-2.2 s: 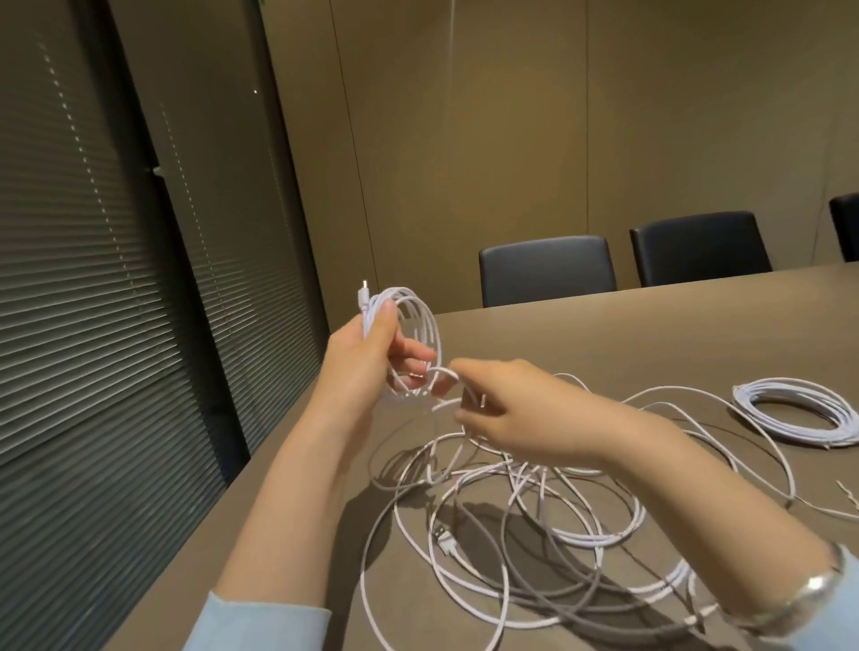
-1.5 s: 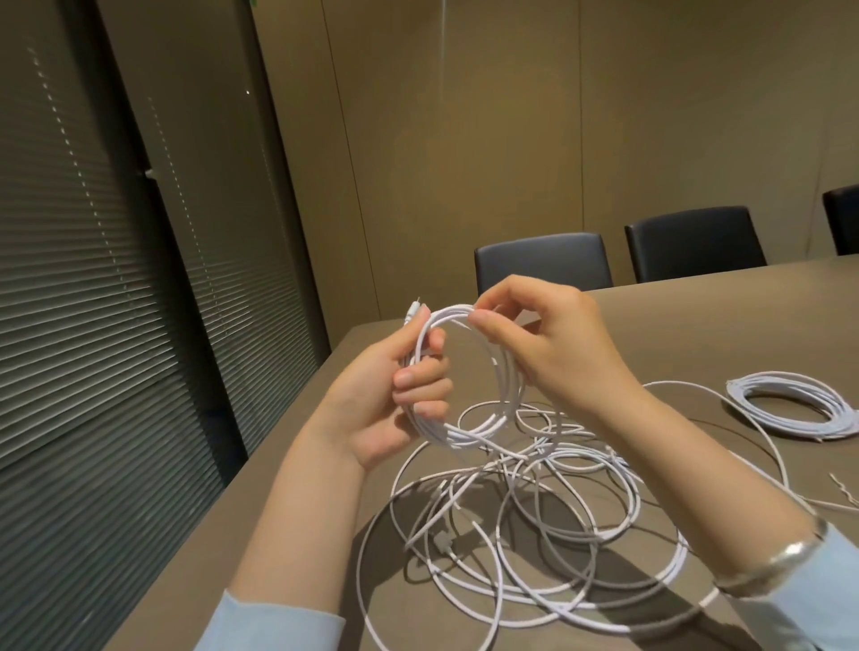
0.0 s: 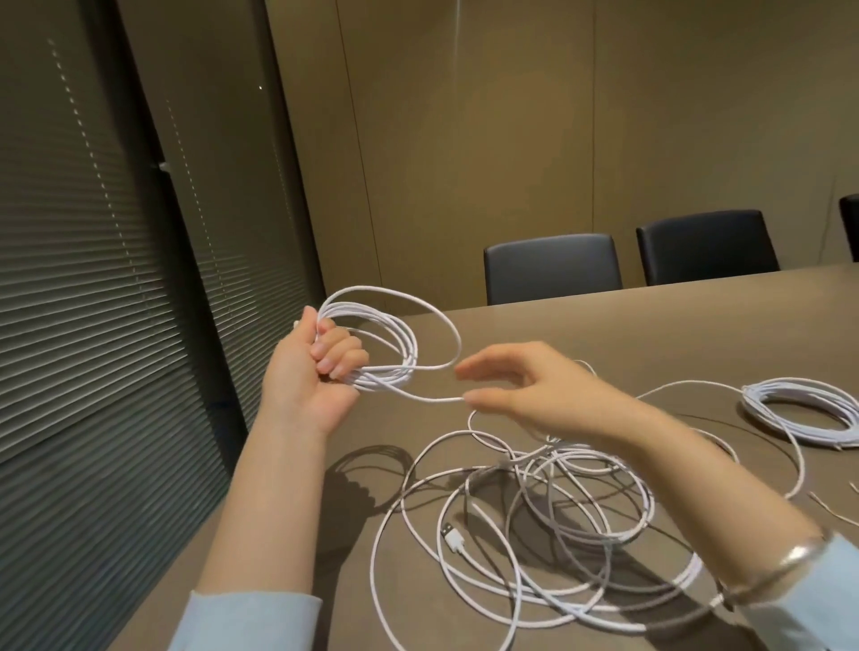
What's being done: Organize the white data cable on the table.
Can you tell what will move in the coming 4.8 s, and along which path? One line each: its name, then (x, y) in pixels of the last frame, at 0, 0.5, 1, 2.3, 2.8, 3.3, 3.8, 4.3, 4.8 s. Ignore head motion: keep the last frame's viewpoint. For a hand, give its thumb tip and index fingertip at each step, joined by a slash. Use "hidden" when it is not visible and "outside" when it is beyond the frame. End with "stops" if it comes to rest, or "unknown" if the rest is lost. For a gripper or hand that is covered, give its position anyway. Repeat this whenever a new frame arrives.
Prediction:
white data cable: (373, 346) (429, 352) (456, 369) (472, 349) (474, 353) (467, 350) (370, 337) (337, 333) (413, 347)
left hand: (313, 307)/(323, 328) (384, 301)/(383, 329) (419, 308)/(427, 347) (429, 306)/(417, 337) (430, 292)/(416, 349) (410, 292)/(411, 343) (305, 294)/(310, 336) (271, 292)/(278, 336) (380, 279)/(387, 331)
right hand: (462, 398)/(446, 376) (465, 315)/(478, 346) (489, 305)/(462, 301) (542, 272)/(454, 307) (548, 280)/(543, 364) (524, 282)/(493, 348) (489, 445)/(528, 462) (568, 414)/(600, 442) (470, 313)/(468, 323)

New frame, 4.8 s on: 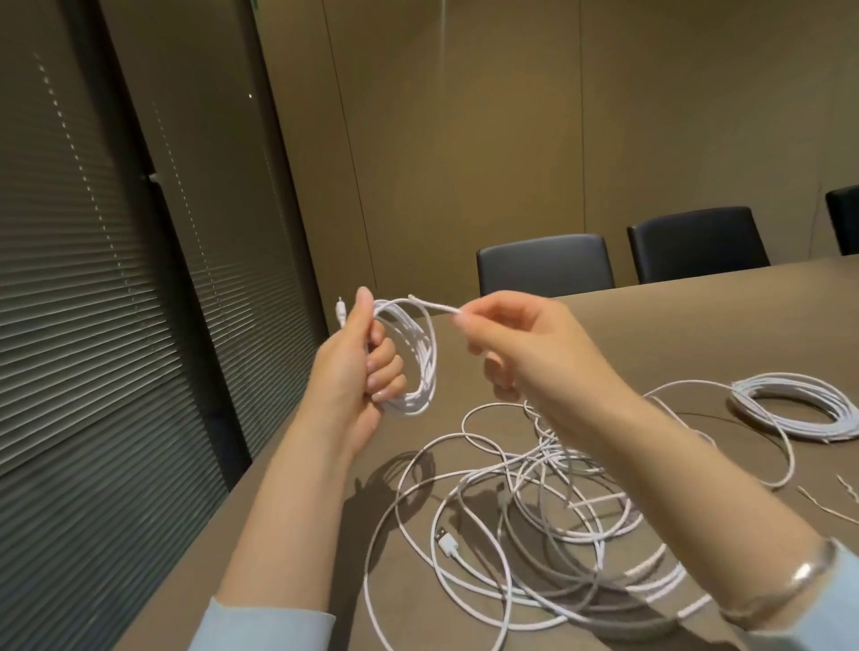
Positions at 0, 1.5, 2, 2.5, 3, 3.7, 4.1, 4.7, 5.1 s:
white data cable: (400, 354) (449, 367) (455, 377) (464, 381) (403, 346) (343, 367) (414, 365) (436, 350) (356, 341)
left hand: (367, 287)/(374, 339) (420, 302)/(417, 356) (418, 309)/(404, 366) (438, 323)/(445, 349) (351, 307)/(360, 334) (298, 322)/(308, 350) (383, 315)/(395, 346) (404, 300)/(410, 351) (291, 304)/(305, 342)
right hand: (455, 319)/(453, 329) (473, 326)/(472, 282) (486, 311)/(442, 336) (490, 306)/(512, 355) (423, 487)/(419, 477) (546, 376)/(559, 388) (433, 353)/(415, 351) (410, 375)/(432, 366) (464, 443)/(463, 450)

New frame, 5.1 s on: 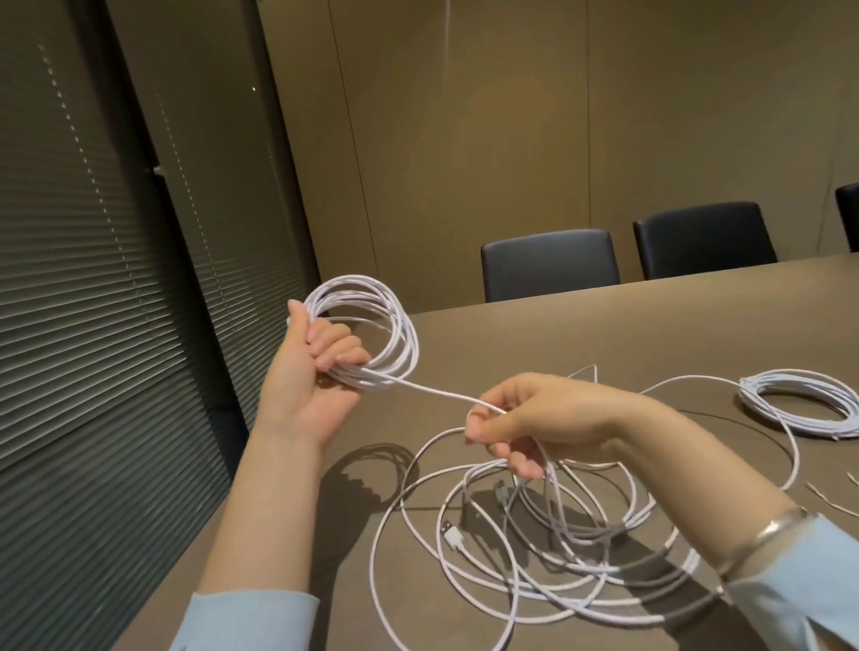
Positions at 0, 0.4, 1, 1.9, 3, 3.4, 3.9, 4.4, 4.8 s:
white data cable: (362, 333) (324, 336) (379, 341) (445, 333) (454, 354) (463, 356) (376, 339) (334, 363) (408, 371)
left hand: (297, 296)/(311, 334) (254, 315)/(265, 349) (333, 284)/(332, 333) (424, 289)/(412, 332) (415, 294)/(399, 345) (419, 286)/(403, 350) (316, 295)/(312, 350) (278, 316)/(270, 368) (378, 310)/(361, 356)
right hand: (470, 436)/(469, 443) (548, 416)/(563, 443) (534, 334)/(521, 350) (427, 365)/(457, 351) (504, 282)/(486, 329) (501, 286)/(479, 334) (470, 462)/(490, 470) (549, 380)/(573, 402) (504, 325)/(488, 339)

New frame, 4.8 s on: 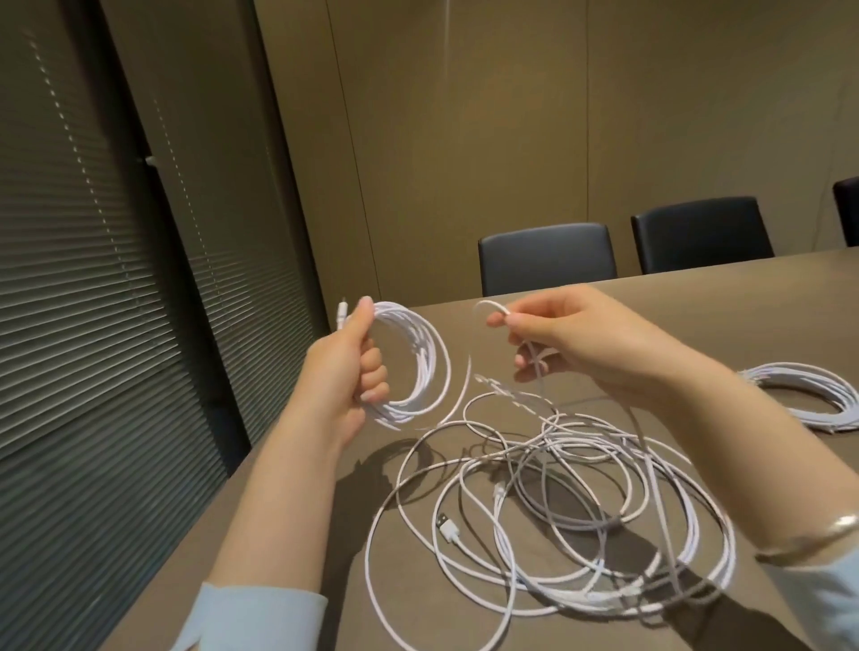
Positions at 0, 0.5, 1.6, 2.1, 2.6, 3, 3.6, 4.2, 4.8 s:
white data cable: (404, 362) (453, 357) (329, 338) (394, 354) (441, 352) (413, 341) (352, 329) (355, 334) (443, 363)
left hand: (373, 301)/(356, 348) (478, 303)/(489, 332) (275, 298)/(269, 337) (369, 303)/(350, 342) (449, 292)/(450, 336) (384, 294)/(372, 329) (296, 293)/(287, 331) (306, 292)/(294, 330) (432, 303)/(432, 342)
right hand: (502, 316)/(485, 330) (449, 354)/(473, 334) (556, 399)/(577, 408) (499, 308)/(489, 319) (441, 363)/(407, 341) (435, 424)/(450, 390) (515, 427)/(529, 421) (536, 386)/(568, 399) (478, 337)/(446, 328)

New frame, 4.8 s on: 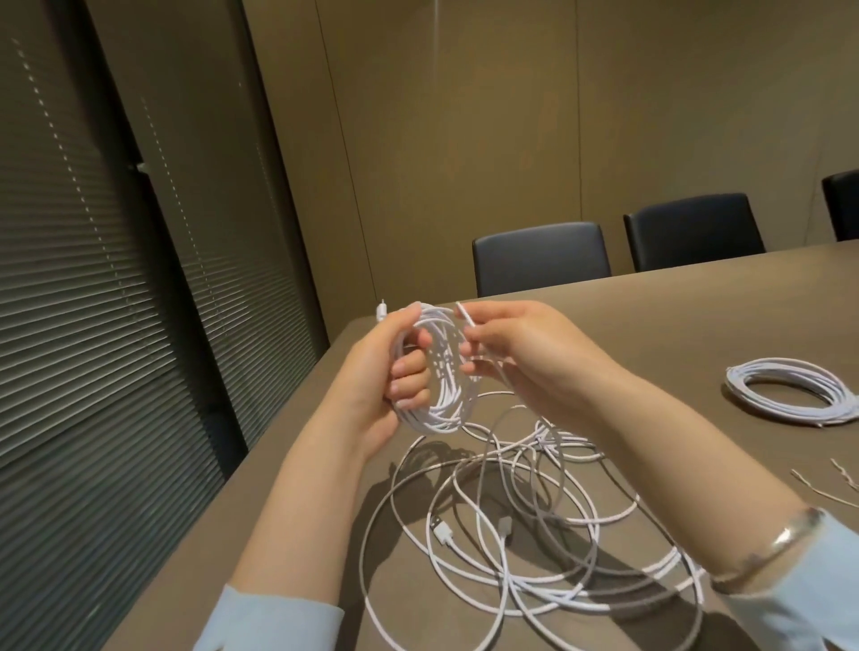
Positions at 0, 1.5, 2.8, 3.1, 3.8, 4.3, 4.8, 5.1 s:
white data cable: (432, 366) (373, 359) (420, 342) (380, 332) (390, 360) (442, 365) (444, 350) (443, 352)
left hand: (421, 307)/(421, 346) (335, 302)/(321, 339) (394, 300)/(391, 329) (321, 289)/(328, 321) (352, 299)/(346, 335) (431, 300)/(430, 346) (416, 297)/(387, 345) (417, 306)/(377, 351)
right hand: (467, 340)/(436, 332) (547, 371)/(566, 387) (402, 378)/(417, 350) (427, 432)/(444, 436) (543, 350)/(528, 358) (454, 331)/(457, 317) (495, 297)/(484, 291) (468, 283)/(444, 302)

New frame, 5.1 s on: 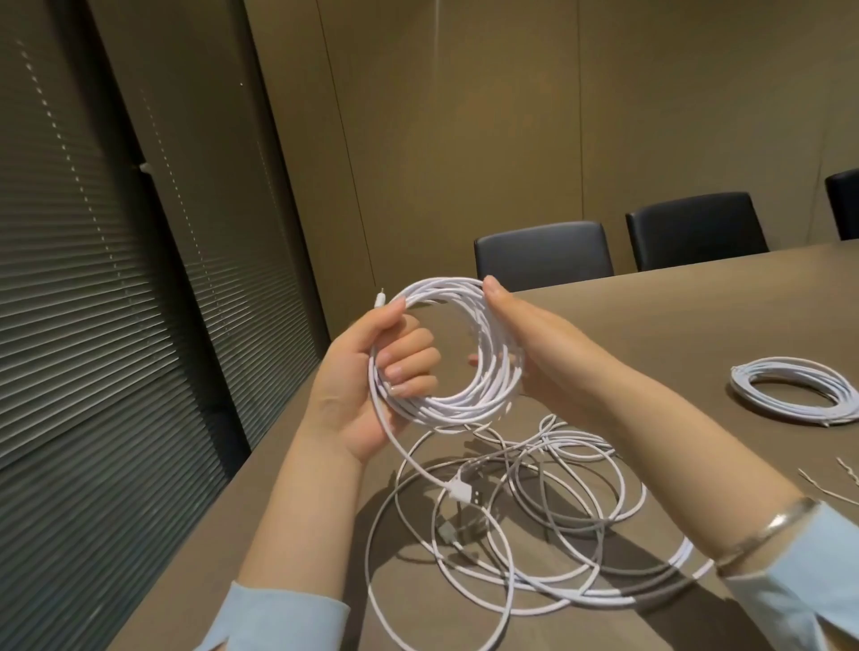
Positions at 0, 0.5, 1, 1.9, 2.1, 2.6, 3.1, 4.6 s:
white data cable: (448, 352) (462, 362) (466, 379) (452, 339) (472, 351) (475, 365) (520, 386) (684, 433)
white twist tie: (824, 490) (824, 490) (824, 490) (824, 490) (824, 490) (824, 490) (824, 490) (768, 387)
left hand: (422, 305)/(382, 351) (429, 298)/(415, 343) (450, 320)/(443, 349) (408, 292)/(413, 325) (446, 306)/(434, 345) (418, 306)/(422, 367) (469, 323)/(458, 385) (659, 381)/(671, 394)
right hand: (473, 282)/(448, 301) (495, 283)/(449, 327) (479, 319)/(463, 346) (454, 328)/(450, 336) (490, 320)/(480, 336) (531, 303)/(523, 364) (568, 330)/(558, 381) (751, 394)/(741, 385)

